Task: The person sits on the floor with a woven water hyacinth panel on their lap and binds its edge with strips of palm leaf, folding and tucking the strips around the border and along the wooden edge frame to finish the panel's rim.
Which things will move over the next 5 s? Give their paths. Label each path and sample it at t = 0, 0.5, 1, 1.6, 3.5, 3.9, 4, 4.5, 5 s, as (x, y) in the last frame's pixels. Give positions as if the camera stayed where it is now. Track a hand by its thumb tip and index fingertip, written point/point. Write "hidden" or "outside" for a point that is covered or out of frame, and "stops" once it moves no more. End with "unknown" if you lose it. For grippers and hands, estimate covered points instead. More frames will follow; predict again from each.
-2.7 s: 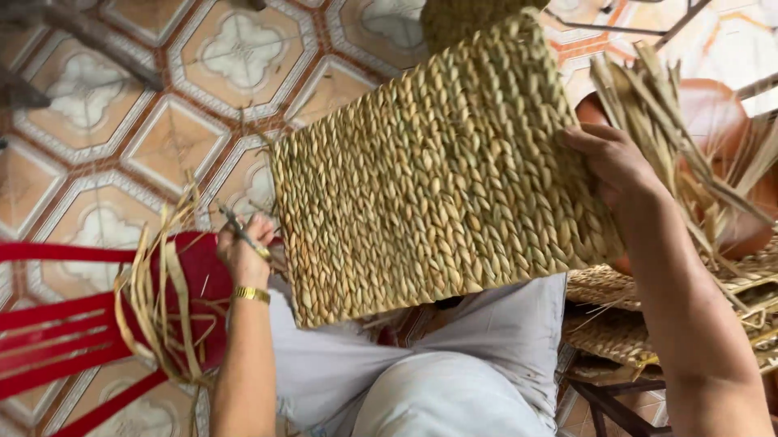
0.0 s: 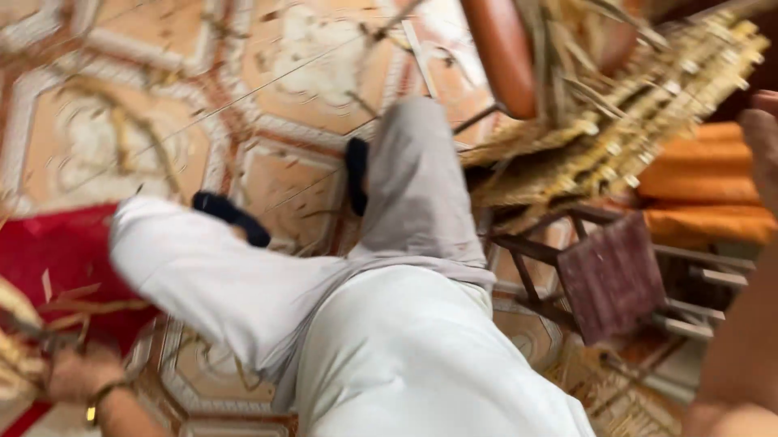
metal scissors: (46, 336) hidden hidden hidden hidden (72, 379) stops
woven panel with bare yellow frame edge: hidden (689, 183) (656, 190) (662, 191) hidden hidden (364, 100) (260, 167) (289, 191)

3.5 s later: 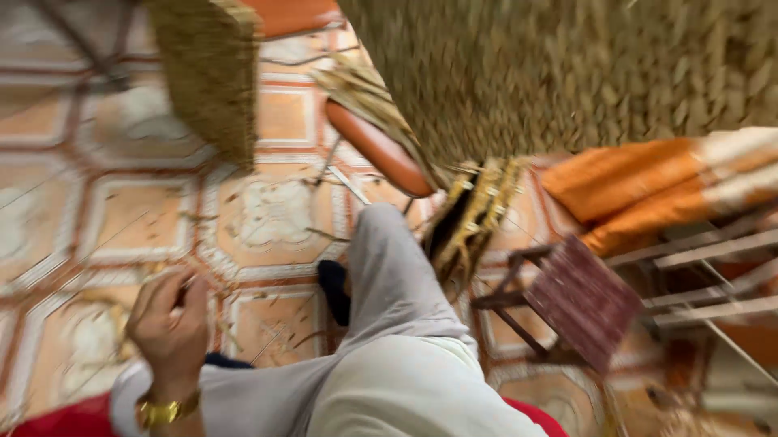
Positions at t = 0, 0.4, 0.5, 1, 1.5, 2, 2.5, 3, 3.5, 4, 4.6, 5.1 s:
woven panel with bare yellow frame edge: hidden hidden (198, 193) (192, 269) (229, 286) (251, 312) (205, 310) (203, 324) (226, 301) (229, 301) (228, 306) (213, 317)
left hand: (198, 276)/(191, 272) (67, 297)/outside (29, 319)/outside (95, 341)/(94, 338) (147, 364)/(139, 355) (192, 412)/(189, 387) (91, 398)/(85, 391) (39, 395)/(60, 394) (88, 339)/(35, 341) (211, 240)/(195, 249) (204, 267)/(122, 236) (157, 279)/(133, 287)

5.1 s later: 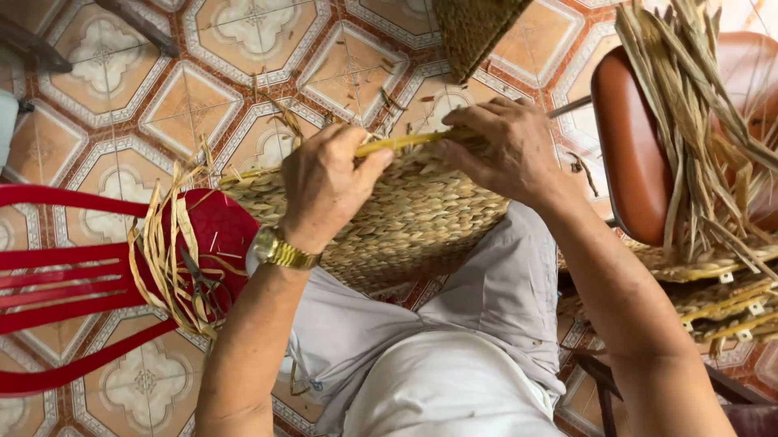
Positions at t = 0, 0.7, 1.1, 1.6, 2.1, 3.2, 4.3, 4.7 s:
woven panel with bare yellow frame edge: (395, 212) (409, 215) (406, 216) (400, 215) (371, 210) (365, 213) (390, 211) (402, 204)
left hand: (389, 150)/(364, 142) (401, 149)/(378, 138) (390, 151)/(375, 149) (397, 161)/(373, 127) (229, 179)/(247, 196) (264, 185)/(254, 169) (356, 141)/(359, 147) (349, 149)/(347, 133)
right hand: (439, 145)/(449, 119) (436, 144)/(458, 138) (424, 155)/(453, 128) (422, 167)/(437, 109) (379, 162)/(379, 101) (353, 156)/(387, 155) (407, 177)/(429, 111) (723, 98)/(706, 104)

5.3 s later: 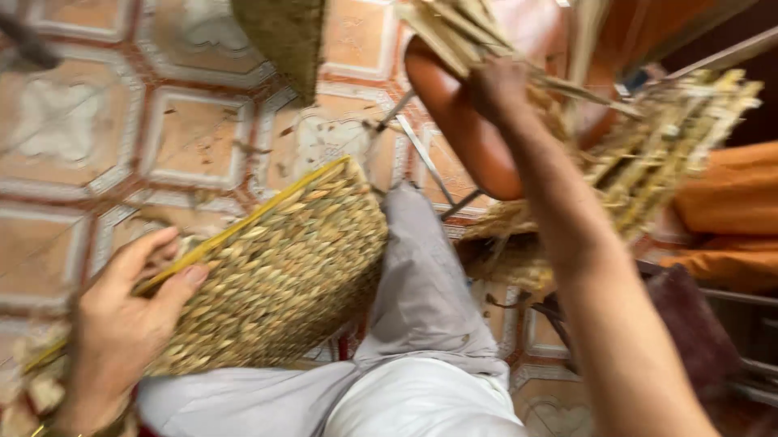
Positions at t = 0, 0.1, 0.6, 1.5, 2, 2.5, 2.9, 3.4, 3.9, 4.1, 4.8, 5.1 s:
woven panel with bare yellow frame edge: (261, 285) (267, 282) (268, 306) (280, 283) (246, 291) (243, 298) (245, 293) (254, 288) (258, 293) (265, 284) (271, 292) (264, 296)
pale dried leaf strip: (456, 36) (457, 31) (169, 247) (200, 299) (316, 243) (330, 239) (341, 227) (330, 252) (308, 301) (315, 310) (289, 125) (282, 119)
left hand: (194, 275)/(167, 236) (190, 280)/(165, 243) (211, 296)/(191, 252) (184, 391)/(181, 376) (304, 289)/(300, 306) (340, 267)/(326, 283) (343, 239)/(335, 257) (319, 293)/(320, 280) (239, 418)/(245, 413) (257, 323)/(229, 308) (243, 50)/(257, 72) (181, 40)/(203, 54)
right hand: (463, 81)/(474, 80) (472, 79)/(477, 82) (283, 251)/(287, 244) (348, 168)/(340, 161) (348, 178)/(349, 175) (346, 181)/(344, 170) (354, 158)/(344, 167) (373, 156)/(355, 163) (344, 166)/(339, 157) (341, 169)/(334, 165) (348, 193)/(339, 181) (346, 196)/(340, 185)

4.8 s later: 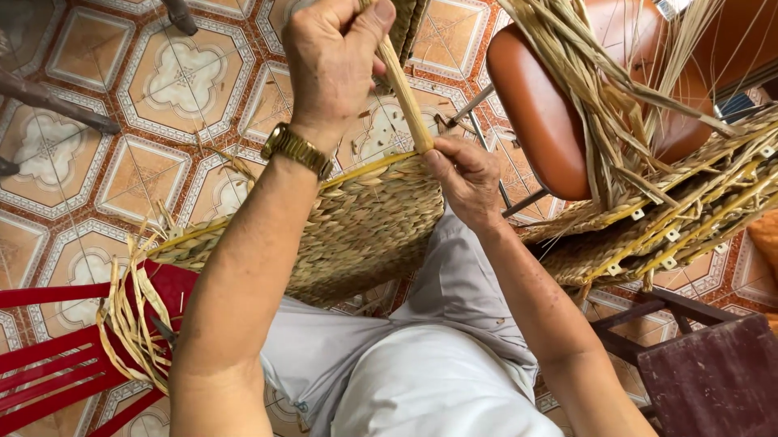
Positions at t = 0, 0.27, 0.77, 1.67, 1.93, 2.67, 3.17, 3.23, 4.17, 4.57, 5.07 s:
woven panel with bare yellow frame edge: (340, 231) (334, 232) (337, 235) (346, 231) (346, 232) (301, 236) (312, 241) (316, 240) (339, 247) (293, 241) (338, 243)
pale dried leaf strip: (399, 79) (394, 73) (416, 64) (416, 67) (418, 68) (415, 103) (411, 230) (410, 240) (420, 149) (474, 198) (415, 92)
left hand: outside/(389, 23) outside/(347, 1) (388, 27)/(389, 48) (412, 70)/(407, 87) (414, 72)/(410, 89) (393, 162)/(400, 144) (401, 331)/(399, 316) (417, 350)/(413, 309) (367, 140)/(378, 131) (414, 156)/(404, 116) (406, 43)/(383, 13)
right hand: (430, 158)/(424, 145) (428, 160)/(424, 149) (419, 161)/(419, 151) (420, 156)/(422, 148) (421, 156)/(423, 149) (430, 149)/(420, 147) (444, 158)/(443, 148) (450, 163)/(446, 153) (418, 183)/(413, 155) (422, 174)/(422, 160) (424, 170)/(423, 162)

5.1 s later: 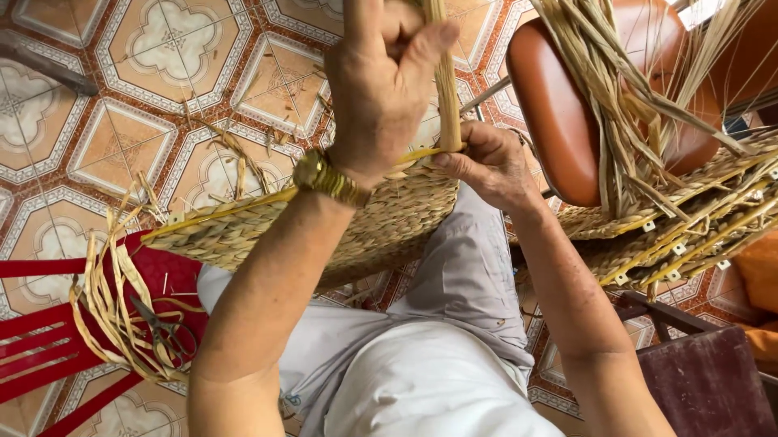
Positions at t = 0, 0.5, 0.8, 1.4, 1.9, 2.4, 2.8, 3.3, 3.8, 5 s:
woven panel with bare yellow frame edge: (346, 231) (345, 226) (350, 226) (358, 224) (361, 228) (361, 226) (309, 228) (312, 236) (306, 233) (301, 229)
pale dried leaf strip: (445, 79) (441, 66) (452, 72) (456, 73) (450, 85) (438, 86) (434, 93) (401, 212) (391, 213) (402, 249)
left hand: (450, 24)/outside outside/(398, 2) (439, 25)/(443, 33) (448, 36)/(447, 38) (443, 66)/(437, 72) (427, 101)/(423, 88) (438, 172)/(445, 165) (388, 274)/(382, 274) (371, 280)/(364, 280) (383, 366)/(370, 362)
right hand: (441, 161)/(440, 153) (437, 158)/(441, 147) (442, 156)/(455, 148) (439, 151)/(454, 146) (443, 153)/(447, 142) (460, 140)/(450, 144) (462, 137)/(452, 149) (463, 155)/(457, 150) (444, 154)/(439, 150) (439, 159)/(439, 162)

